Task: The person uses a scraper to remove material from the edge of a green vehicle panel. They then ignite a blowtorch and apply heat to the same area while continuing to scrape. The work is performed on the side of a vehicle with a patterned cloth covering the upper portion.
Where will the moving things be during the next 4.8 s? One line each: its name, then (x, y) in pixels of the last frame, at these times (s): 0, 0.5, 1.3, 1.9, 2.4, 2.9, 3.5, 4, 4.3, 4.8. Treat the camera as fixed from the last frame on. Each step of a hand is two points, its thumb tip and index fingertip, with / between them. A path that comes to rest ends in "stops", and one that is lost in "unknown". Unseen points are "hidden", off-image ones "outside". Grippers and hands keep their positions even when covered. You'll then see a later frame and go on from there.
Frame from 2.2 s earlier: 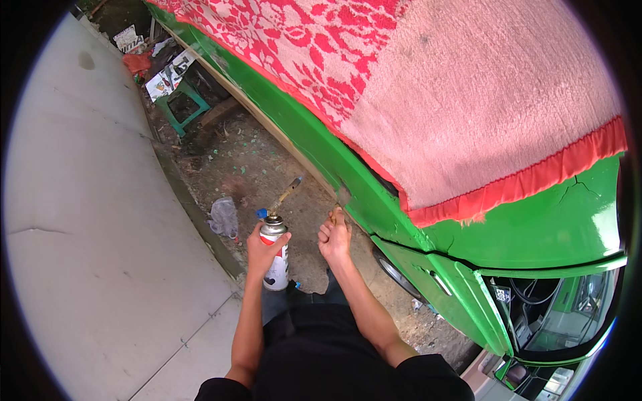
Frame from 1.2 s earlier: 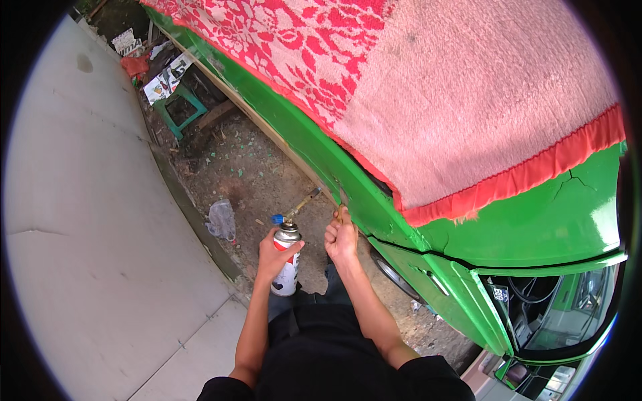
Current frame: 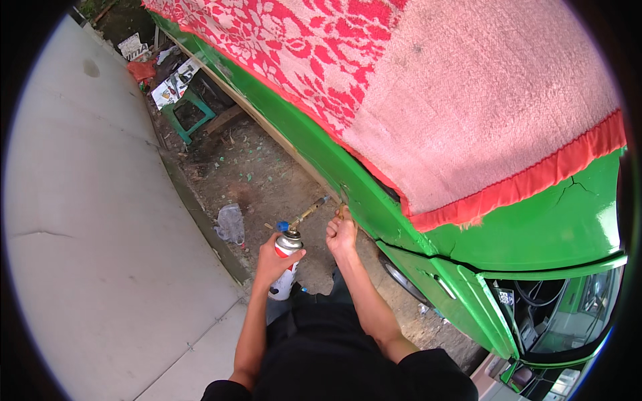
gas canister blowtorch: (286, 262) (284, 264) (312, 288) (306, 289) (308, 285) (311, 286) (311, 285) (307, 284) stops
wooden-handled scraper: (343, 206) (350, 224) (354, 214) (353, 211) (359, 217) (354, 212) (362, 224) (355, 213) stops
left hand: (304, 253)/(289, 239) (300, 251)/(285, 241) (324, 274)/(304, 266) (317, 275)/(298, 269) (322, 272)/(302, 263) (324, 274)/(304, 264) (323, 272)/(305, 264) (319, 271)/(301, 261) stops
right hand: (348, 205)/(340, 213) (357, 219)/(349, 232) (353, 217)/(357, 229) (347, 223)/(354, 228) (351, 224)/(356, 231) (348, 221)/(352, 228) (354, 230)/(359, 238) (346, 223)/(350, 230) stops

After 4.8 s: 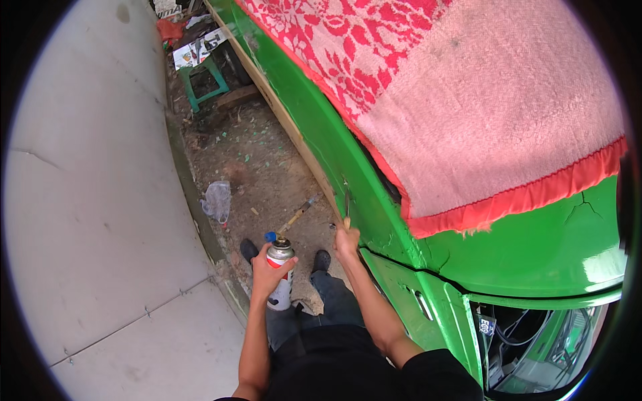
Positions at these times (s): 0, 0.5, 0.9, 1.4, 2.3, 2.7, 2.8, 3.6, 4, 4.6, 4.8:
gas canister blowtorch: (280, 271) (281, 269) (296, 259) (300, 254) (302, 252) (301, 250) (301, 249) (302, 248) (304, 250) (296, 254) (286, 255)
wooden-handled scraper: (347, 216) (347, 217) (350, 239) (359, 237) (358, 236) (355, 232) (355, 231) (354, 229) (355, 231) (351, 226) (345, 219)
left hand: (295, 260)/(280, 249) (297, 257)/(283, 246) (312, 247)/(301, 236) (315, 241)/(305, 230) (316, 237)/(306, 228) (316, 235)/(305, 227) (315, 234)/(305, 226) (316, 232)/(306, 225) (318, 234)/(308, 226) (310, 238)/(300, 232) (298, 239)/(289, 233)
right hand: (338, 224)/(338, 233) (335, 225)/(338, 231) (342, 249)/(346, 255) (349, 247)/(354, 253) (349, 247)/(354, 252) (346, 242)/(351, 248) (346, 241)/(351, 247) (346, 240)/(352, 245) (346, 241)/(352, 247) (341, 236)/(345, 242) (335, 228)/(337, 235)

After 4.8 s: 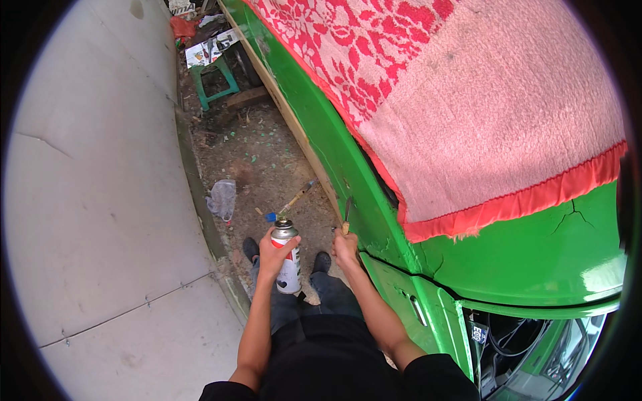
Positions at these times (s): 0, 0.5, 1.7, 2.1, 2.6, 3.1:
gas canister blowtorch: (286, 254) (273, 259) (275, 264) stops
left hand: (299, 238)/(290, 232) (285, 245)/(277, 239) (290, 252)/(279, 244) (293, 252)/(283, 243) (292, 257)/(282, 249) (291, 256)/(280, 249)

